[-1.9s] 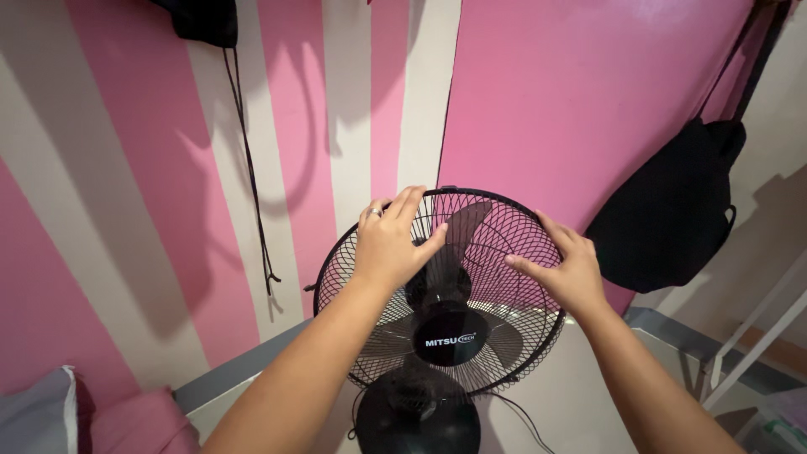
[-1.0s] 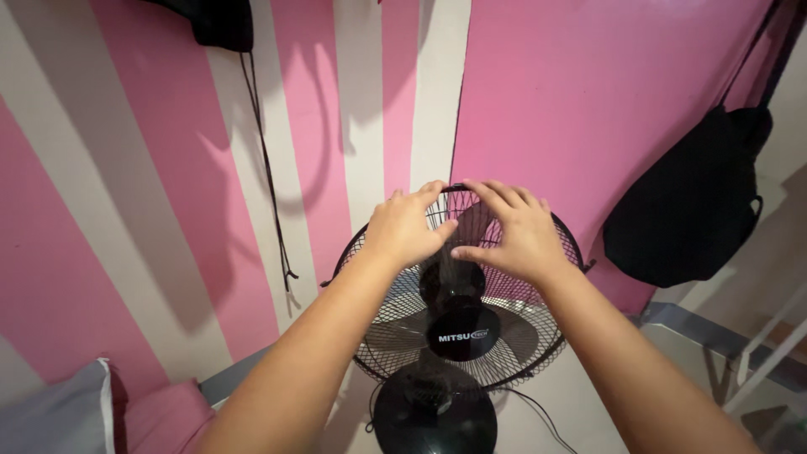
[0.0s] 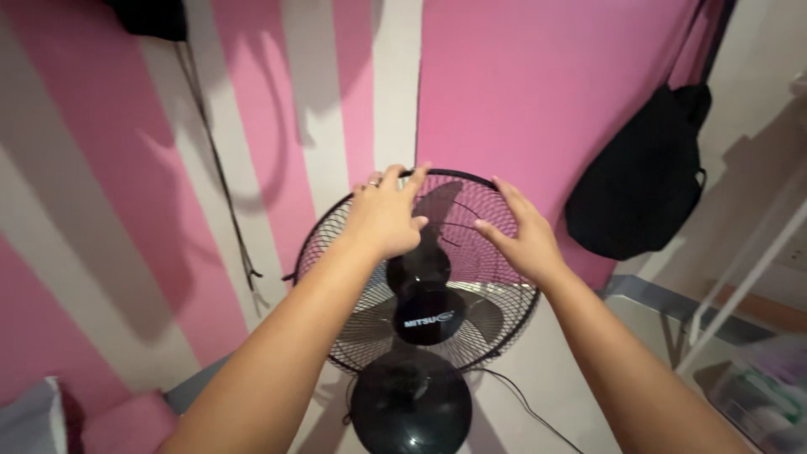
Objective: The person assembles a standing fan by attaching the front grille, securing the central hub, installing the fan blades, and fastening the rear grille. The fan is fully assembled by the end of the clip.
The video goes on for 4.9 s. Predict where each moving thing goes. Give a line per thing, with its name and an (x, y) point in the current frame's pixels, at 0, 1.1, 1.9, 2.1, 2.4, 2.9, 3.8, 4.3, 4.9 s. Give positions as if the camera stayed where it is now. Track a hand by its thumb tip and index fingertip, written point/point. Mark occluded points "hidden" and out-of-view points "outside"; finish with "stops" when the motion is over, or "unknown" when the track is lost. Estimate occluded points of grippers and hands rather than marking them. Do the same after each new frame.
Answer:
left hand: (422, 223)/(422, 166) (447, 248)/(437, 168) (447, 248)/(439, 171) (447, 250)/(441, 170) (450, 249)/(441, 172) (449, 249)/(439, 172) (469, 253)/(468, 190) (522, 337)/(538, 317) (519, 334)/(530, 317)
right hand: (475, 227)/(496, 179) (546, 255)/(550, 243) (551, 257)/(544, 235) (550, 242)/(537, 221) (543, 248)/(547, 239) (544, 245)/(542, 242) (551, 295)/(544, 293) (508, 356)/(489, 355) (499, 374)/(498, 360)

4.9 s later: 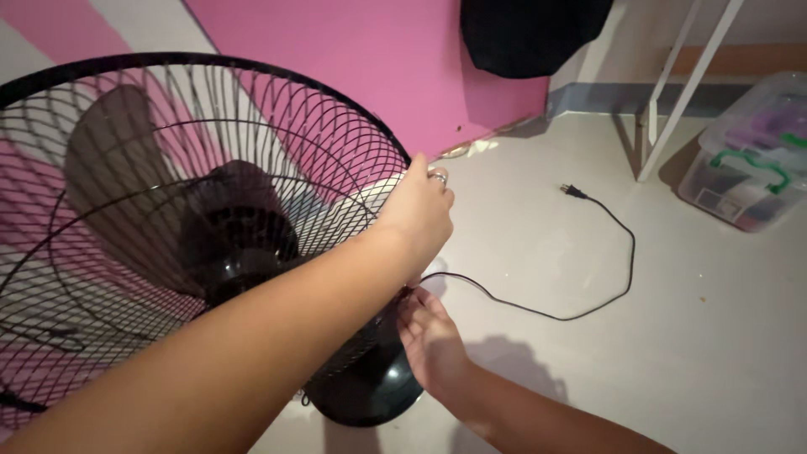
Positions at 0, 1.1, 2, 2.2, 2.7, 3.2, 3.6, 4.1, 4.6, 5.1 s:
black wire front fan grille with logo badge: (246, 288) (221, 305) (225, 309) (229, 305) (227, 310) (139, 317) (28, 395) (101, 388) (45, 426) (26, 445)
left hand: (410, 260)/(424, 224) (430, 229)/(424, 217) (433, 230)/(431, 213) (433, 231)/(431, 214) (444, 240)/(444, 219) (169, 377)/(123, 336) outside outside outside outside
right hand: (411, 308)/(409, 285) (411, 302)/(411, 282) (418, 281)/(397, 276) (419, 285)/(401, 278) (409, 280)/(390, 281) (338, 356)/(343, 338) outside outside outside outside

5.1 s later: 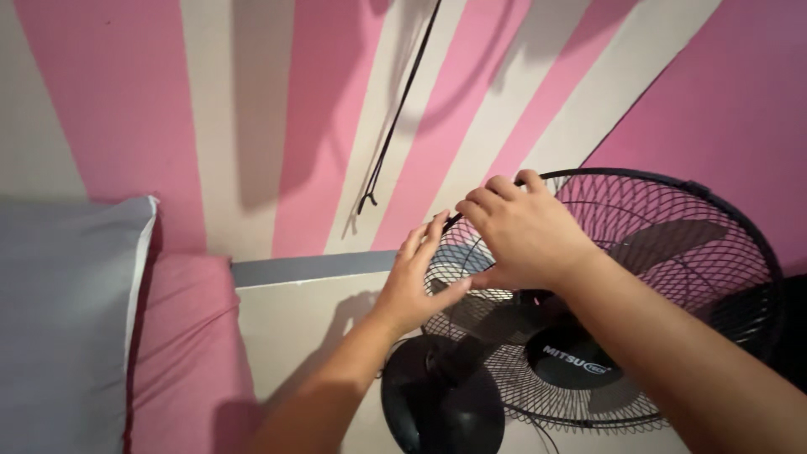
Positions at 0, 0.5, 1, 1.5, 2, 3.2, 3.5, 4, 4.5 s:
black wire front fan grille with logo badge: (580, 347) (587, 352) (588, 352) (600, 345) (597, 341) (593, 320) (600, 324) stops
left hand: (472, 287)/(441, 210) (475, 318)/(428, 211) (479, 315)/(437, 223) (494, 322)/(445, 236) (499, 319)/(448, 243) (480, 361)/(452, 326) (483, 356)/(455, 328) (483, 357)/(451, 329) (477, 357)/(446, 331)
right hand: (475, 285)/(463, 200) (473, 289)/(469, 209) (474, 286)/(468, 208) (490, 295)/(475, 217) (493, 296)/(475, 224) (471, 368)/(450, 357) (473, 370)/(446, 351) (476, 367)/(457, 349) (474, 369)/(463, 356)

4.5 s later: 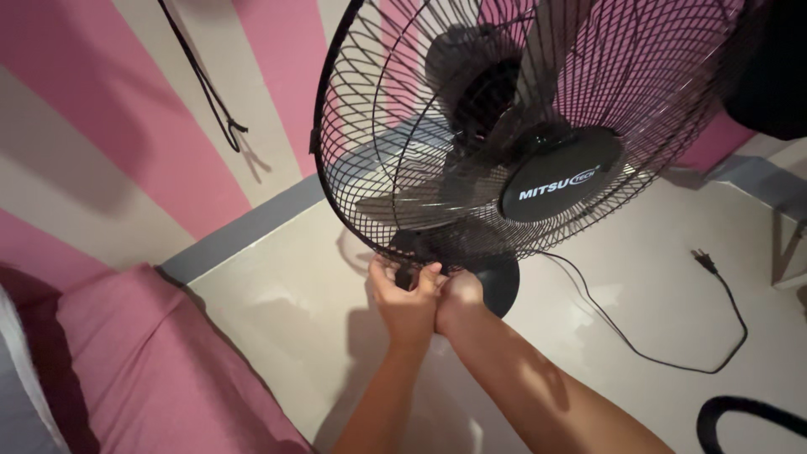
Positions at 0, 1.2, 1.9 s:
black wire front fan grille with logo badge: (559, 165) (524, 169) (524, 169)
left hand: (434, 264)/(388, 250) (407, 261)/(380, 241) (412, 383)/(418, 338)
right hand: (448, 268)/(430, 261) (454, 277)/(428, 278) outside

